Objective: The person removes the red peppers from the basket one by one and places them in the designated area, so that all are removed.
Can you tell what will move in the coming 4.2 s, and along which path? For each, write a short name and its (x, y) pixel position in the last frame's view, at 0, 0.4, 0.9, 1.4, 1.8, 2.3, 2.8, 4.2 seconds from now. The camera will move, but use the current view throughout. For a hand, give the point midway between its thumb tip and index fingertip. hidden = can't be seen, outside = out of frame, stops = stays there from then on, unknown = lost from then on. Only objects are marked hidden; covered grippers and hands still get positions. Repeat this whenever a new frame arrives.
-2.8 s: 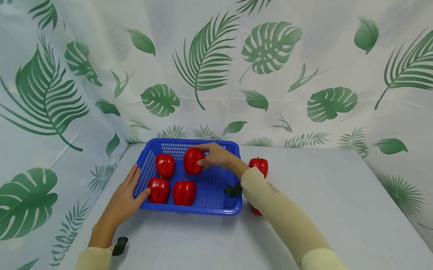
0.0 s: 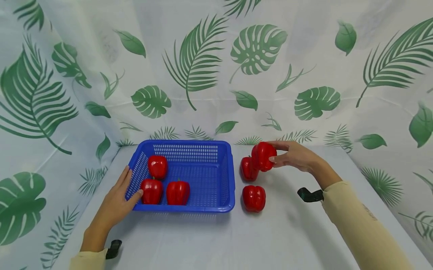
red bell pepper: (264, 156) (272, 160) (274, 166) (274, 170) stops
right hand: (273, 152) (281, 156) (283, 161) (282, 164) (280, 165) (280, 165) (279, 154) (247, 137)

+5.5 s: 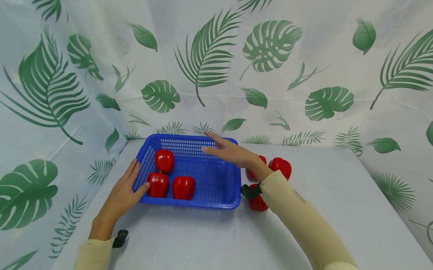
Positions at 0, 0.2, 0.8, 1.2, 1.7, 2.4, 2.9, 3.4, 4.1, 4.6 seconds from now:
red bell pepper: (183, 187) (183, 187) (183, 187) (183, 187) (183, 187) (183, 186) (186, 178) (194, 171) (210, 168) (221, 164)
right hand: (212, 141) (204, 144) (191, 160) (189, 170) (186, 181) (187, 180) (190, 170) (199, 163) (217, 158) (229, 156)

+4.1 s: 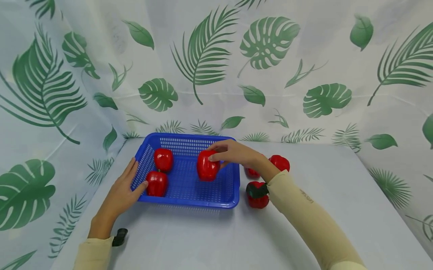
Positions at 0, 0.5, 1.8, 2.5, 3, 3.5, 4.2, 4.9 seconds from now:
red bell pepper: (208, 166) (220, 162) (255, 167) (279, 174) (288, 186) (289, 194) (285, 197) (281, 198)
right hand: (215, 156) (228, 153) (266, 157) (286, 167) (296, 177) (296, 185) (292, 189) (296, 183)

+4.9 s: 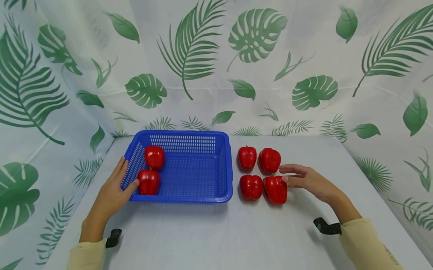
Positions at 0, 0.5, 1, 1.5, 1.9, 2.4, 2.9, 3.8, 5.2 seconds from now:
right hand: (287, 174) (290, 157) (275, 141) (254, 133) (234, 128) (211, 129) (187, 127) (163, 142) (164, 153)

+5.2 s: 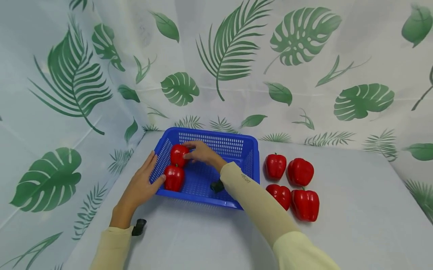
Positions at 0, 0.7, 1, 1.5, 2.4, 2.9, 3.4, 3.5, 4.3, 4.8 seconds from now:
red bell pepper: (179, 156) (182, 154) (187, 153) (194, 148) (212, 145) (222, 143) (239, 142) (243, 142) (272, 147) (291, 151)
right hand: (190, 152) (191, 149) (194, 147) (201, 142) (221, 138) (232, 136) (250, 134) (254, 134) (283, 140) (303, 143)

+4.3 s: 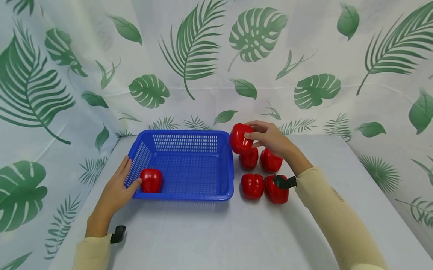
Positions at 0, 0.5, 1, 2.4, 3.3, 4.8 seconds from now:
red bell pepper: (242, 139) (259, 140) (276, 140) (294, 162) stops
right hand: (251, 131) (269, 132) (288, 132) (304, 153) (309, 143) (269, 126)

